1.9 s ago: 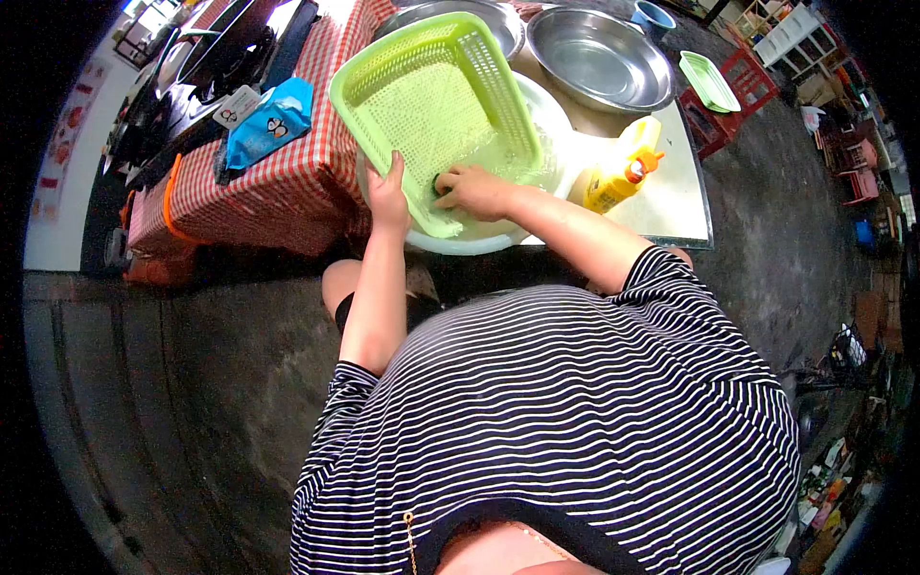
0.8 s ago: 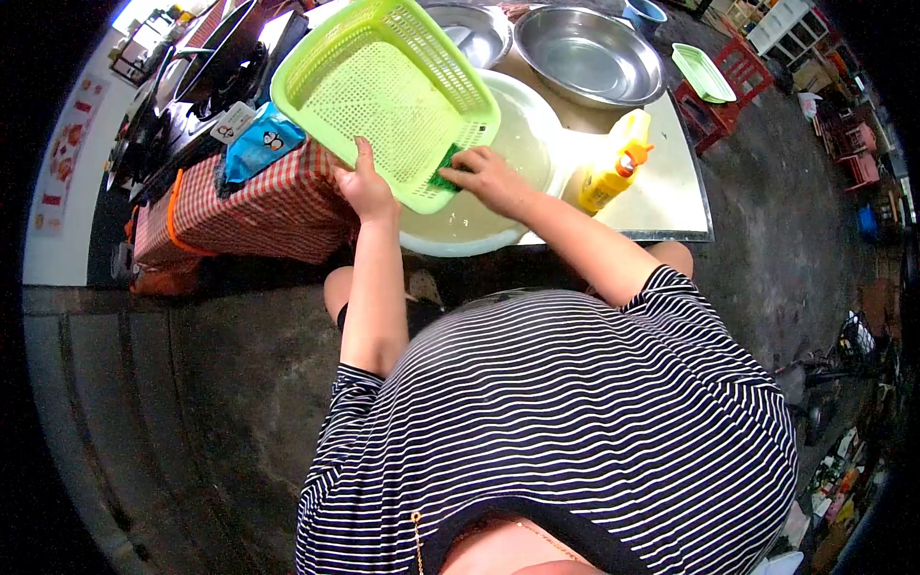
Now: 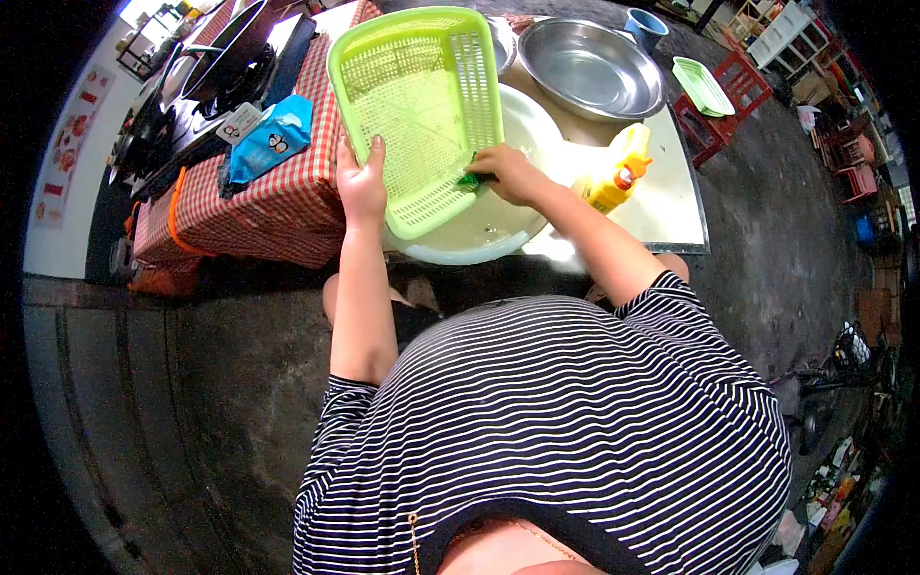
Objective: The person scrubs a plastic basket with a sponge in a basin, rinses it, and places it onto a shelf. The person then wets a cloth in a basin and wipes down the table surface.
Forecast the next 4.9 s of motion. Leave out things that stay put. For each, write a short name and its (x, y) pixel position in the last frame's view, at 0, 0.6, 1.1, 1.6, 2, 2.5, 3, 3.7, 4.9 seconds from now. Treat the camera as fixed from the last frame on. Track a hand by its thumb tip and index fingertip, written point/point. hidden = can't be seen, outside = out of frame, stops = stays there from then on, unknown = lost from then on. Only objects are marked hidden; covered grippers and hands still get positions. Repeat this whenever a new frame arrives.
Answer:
large green plastic basket: (415, 118) (416, 127) (416, 127) (414, 123) (417, 121) (425, 132) stops
dark green scouring sponge: (471, 178) (459, 127) (435, 125) (439, 115) (388, 128) (384, 102) (433, 62) (436, 66) (482, 29)
left hand: (378, 137)/(366, 120) (393, 162)/(366, 138) (390, 169)/(365, 150) (385, 173)/(371, 157) (386, 169)/(370, 155) (394, 177)/(378, 161) (397, 177)/(378, 159) (401, 174)/(385, 159) (367, 151)/(331, 138)
right hand: (488, 182)/(468, 172) (461, 147)/(461, 137) (430, 131)/(437, 108) (444, 140)/(436, 109) (402, 157)/(380, 133) (401, 120)/(388, 97) (447, 84)/(442, 63) (446, 83)/(444, 64) (477, 38)/(486, 13)

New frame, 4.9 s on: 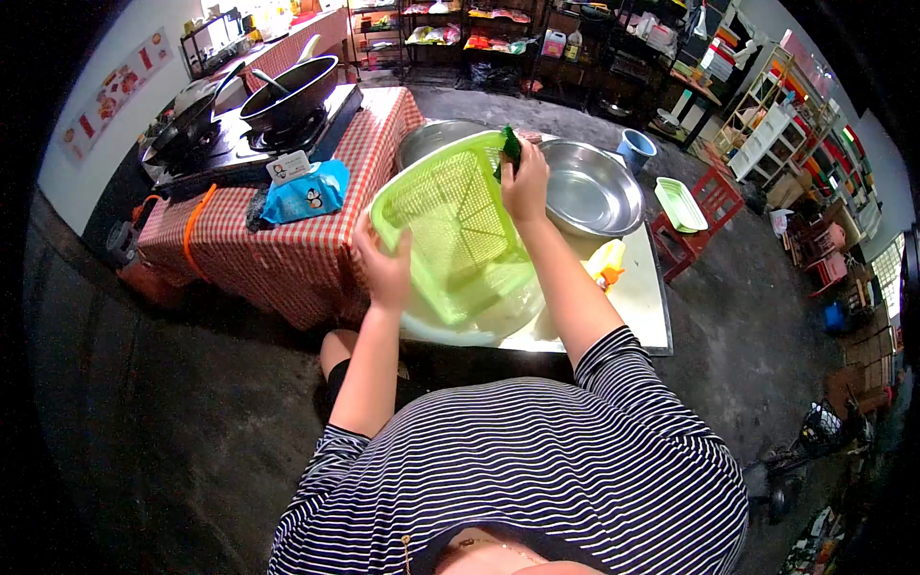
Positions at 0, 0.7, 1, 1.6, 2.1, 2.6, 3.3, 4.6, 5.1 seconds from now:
large green plastic basket: (453, 230) (456, 259) (456, 257) (449, 247) (444, 242) (440, 236) (457, 235) (460, 234) (436, 215)
dark green scouring sponge: (510, 149) (416, 197) (474, 192) (433, 203) (436, 196) (448, 182) (419, 220) (399, 169) (505, 134)
left hand: (403, 230)/(378, 210) (397, 234)/(394, 232) (407, 247)/(396, 249) (385, 244)/(389, 236) (378, 239)/(377, 246) (375, 251)/(366, 263) (413, 232)/(410, 223) (408, 188)/(393, 200) (376, 206)/(368, 191)
right hand: (505, 156)/(516, 136) (444, 200)/(422, 175) (472, 205)/(481, 189) (447, 210)/(443, 192) (450, 205)/(444, 187) (449, 191)/(459, 170) (447, 218)/(420, 210) (426, 172)/(398, 148) (501, 142)/(497, 116)

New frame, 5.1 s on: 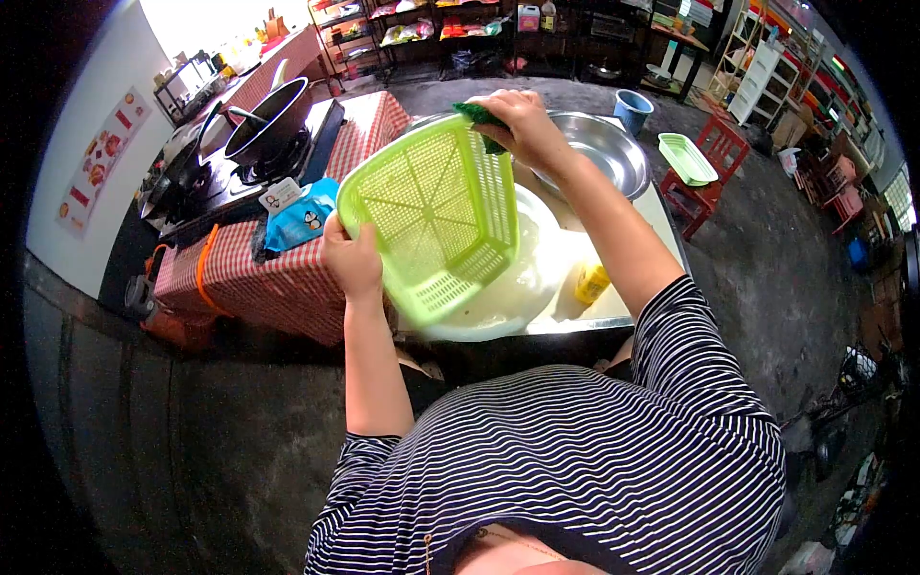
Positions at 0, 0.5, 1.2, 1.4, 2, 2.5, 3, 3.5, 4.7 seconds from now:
large green plastic basket: (428, 216) (449, 221) (457, 224) (454, 219) (429, 206) (448, 221) (442, 224) (452, 242) (451, 241)
dark green scouring sponge: (482, 121) (457, 159) (418, 169) (393, 182) (435, 272) (408, 190) (457, 262) hidden (457, 302)
left hand: (366, 219)/(356, 205) (391, 226)/(376, 198) (399, 235)/(383, 204) (397, 239)/(378, 206) (374, 240)/(355, 213) (399, 243)/(384, 218) (393, 245)/(387, 236) (399, 250)/(393, 238) (403, 256)/(419, 241)
right hand: (479, 129)/(469, 104) (452, 165)/(467, 151) (421, 179)/(421, 172) (403, 193)/(396, 183) (449, 279)/(436, 277) (421, 206)/(410, 195) (465, 273)/(452, 259) (477, 277)/(482, 262) (469, 299)/(447, 292)

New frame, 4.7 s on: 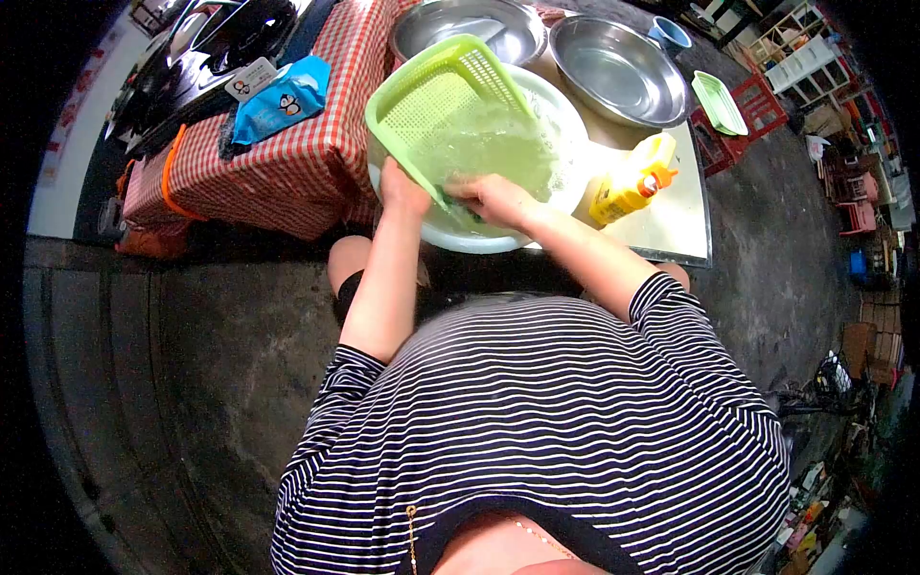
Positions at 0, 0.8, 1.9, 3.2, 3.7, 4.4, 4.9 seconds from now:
large green plastic basket: (457, 132) (453, 134) (453, 128) (458, 128) (460, 129) (459, 114) (441, 96)
dark green scouring sponge: (457, 204) (409, 165) (370, 130) (514, 66) (502, 63) (527, 119) (456, 51)
left hand: (396, 146)/(418, 129) (390, 147)/(413, 133) (396, 149)/(390, 136) (426, 167)/(422, 153) (427, 172)/(423, 160) (432, 157)/(405, 133) (412, 142)/(392, 132)
right hand: (471, 203)/(447, 192) (418, 165)/(401, 153) (397, 142)/(370, 136) (519, 70)/(514, 64) (512, 74)/(505, 60) (525, 126)/(533, 117) (449, 61)/(459, 42)

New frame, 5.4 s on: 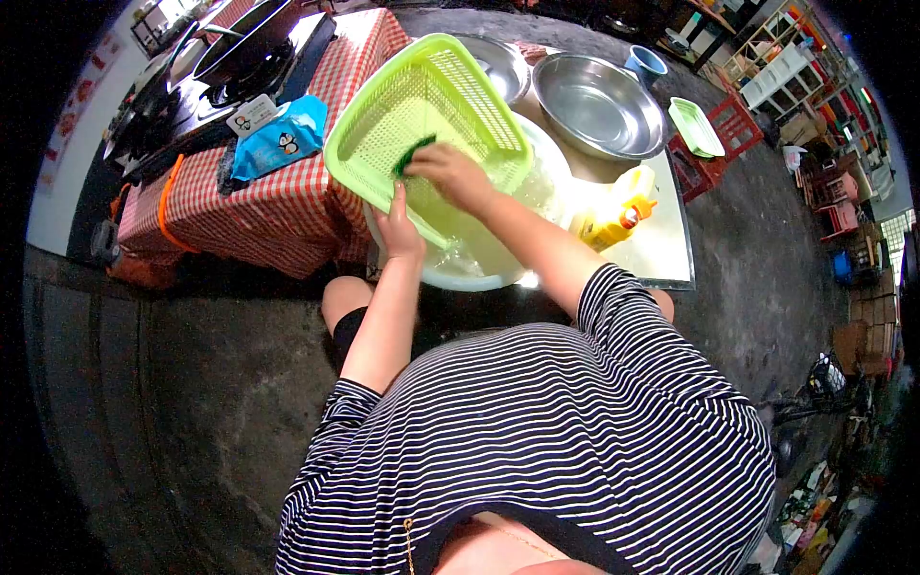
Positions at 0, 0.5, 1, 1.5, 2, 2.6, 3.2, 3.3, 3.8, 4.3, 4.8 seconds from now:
large green plastic basket: (427, 138) (424, 139) (428, 139) (427, 139) (439, 134) (437, 124) (441, 138) (433, 134) (423, 132) (438, 120) (405, 126)
dark green scouring sponge: (414, 155) (431, 170) (450, 100) (473, 159) (429, 206) (451, 214) (465, 199) (473, 186) (508, 180) (513, 177) (466, 207)
left hand: (397, 185)/(385, 173) (396, 186)/(385, 171) (401, 185)/(388, 172) (398, 190)/(376, 176) (405, 198)/(383, 180) (401, 191)/(375, 173) (406, 198)/(380, 183) (401, 198)/(382, 184) (388, 194)/(383, 185) (448, 187)/(444, 177) (441, 191)/(436, 180)
right hand: (433, 176)/(412, 170) (452, 182)/(433, 174) (468, 122)/(452, 103) (478, 175)/(477, 164) (441, 221)/(429, 209) (472, 221)/(457, 209) (471, 223)/(453, 212) (482, 207)/(466, 192) (501, 168)/(501, 166) (499, 166)/(502, 162) (460, 189)/(458, 191)

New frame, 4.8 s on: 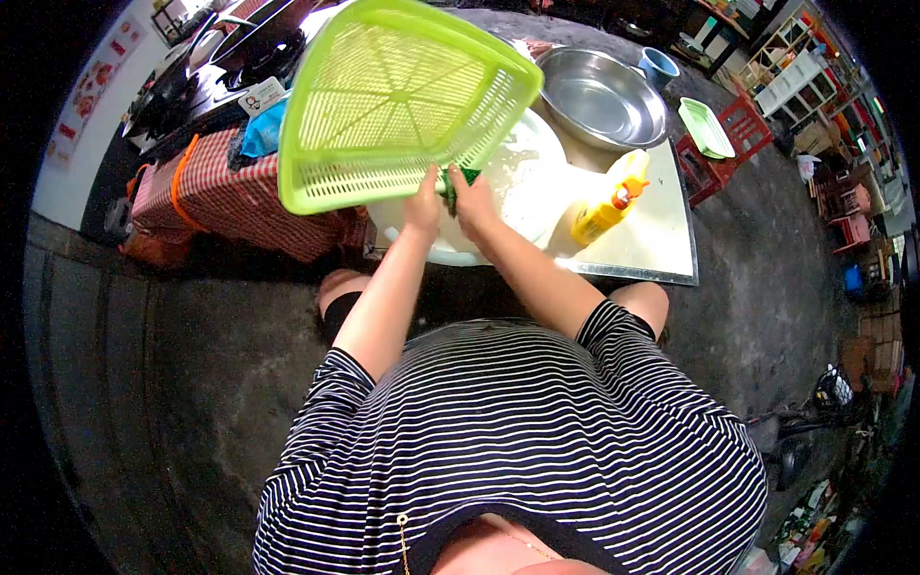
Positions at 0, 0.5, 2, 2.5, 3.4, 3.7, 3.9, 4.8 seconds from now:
large green plastic basket: (401, 106) (430, 99) (407, 93) (419, 110) (385, 142) (396, 152) (389, 153) (408, 148)
dark green scouring sponge: (459, 185) (539, 114) (486, 162) (543, 139) (505, 153) (455, 159) (473, 162) (395, 100)
left hand: (432, 167)/(430, 158) (445, 183)/(445, 172) (438, 177)/(441, 169) (394, 124)/(420, 110) (331, 166)/(341, 152) (346, 173)/(356, 161) (334, 183)/(349, 164) (344, 176)/(370, 167)
right hand: (453, 167)/(451, 171) (527, 102)/(544, 106) (474, 147)/(489, 147) (525, 126)/(546, 126) (511, 158)/(513, 148) (465, 183)/(458, 158) (475, 180)/(471, 157) (391, 134)/(388, 98)

